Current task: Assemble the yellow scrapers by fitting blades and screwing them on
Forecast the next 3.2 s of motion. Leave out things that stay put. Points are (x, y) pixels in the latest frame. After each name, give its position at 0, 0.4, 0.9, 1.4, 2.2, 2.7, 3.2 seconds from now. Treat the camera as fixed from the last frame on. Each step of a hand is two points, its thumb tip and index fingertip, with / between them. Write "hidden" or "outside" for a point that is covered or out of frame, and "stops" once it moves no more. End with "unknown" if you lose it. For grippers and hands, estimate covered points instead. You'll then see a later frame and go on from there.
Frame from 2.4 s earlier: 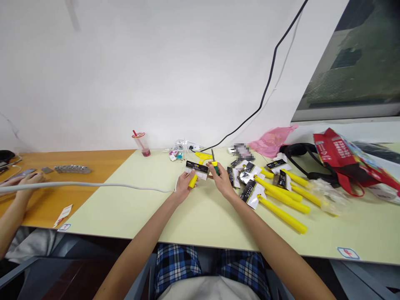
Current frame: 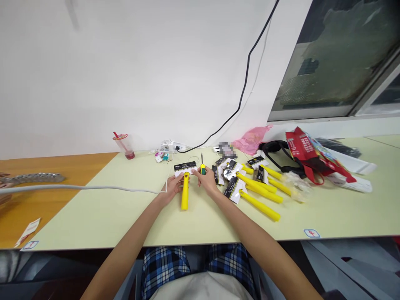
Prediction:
yellow and green screwdriver: (202, 167) (205, 167) (202, 167) (273, 186) (184, 202) (176, 195) (213, 190)
yellow scraper with carded head: (186, 185) (195, 186) (206, 200) (206, 201) (166, 194) (140, 195) (141, 189)
yellow scraper with carded head: (252, 201) (252, 201) (252, 201) (252, 201) (182, 198) (158, 209) (155, 188)
yellow scraper with carded head: (256, 188) (256, 188) (256, 188) (256, 188) (193, 185) (175, 186) (184, 189)
left hand: (185, 172)/(187, 175) (189, 179)/(189, 177) (199, 188)/(195, 192) (196, 217)/(199, 199) (176, 211)/(181, 194) (155, 224)/(159, 205) (169, 208)/(174, 194)
right hand: (191, 168)/(199, 171) (195, 165)/(198, 167) (194, 166)/(198, 169) (254, 189)/(259, 179) (178, 211)/(184, 188) (167, 200)/(171, 191) (212, 195)/(209, 187)

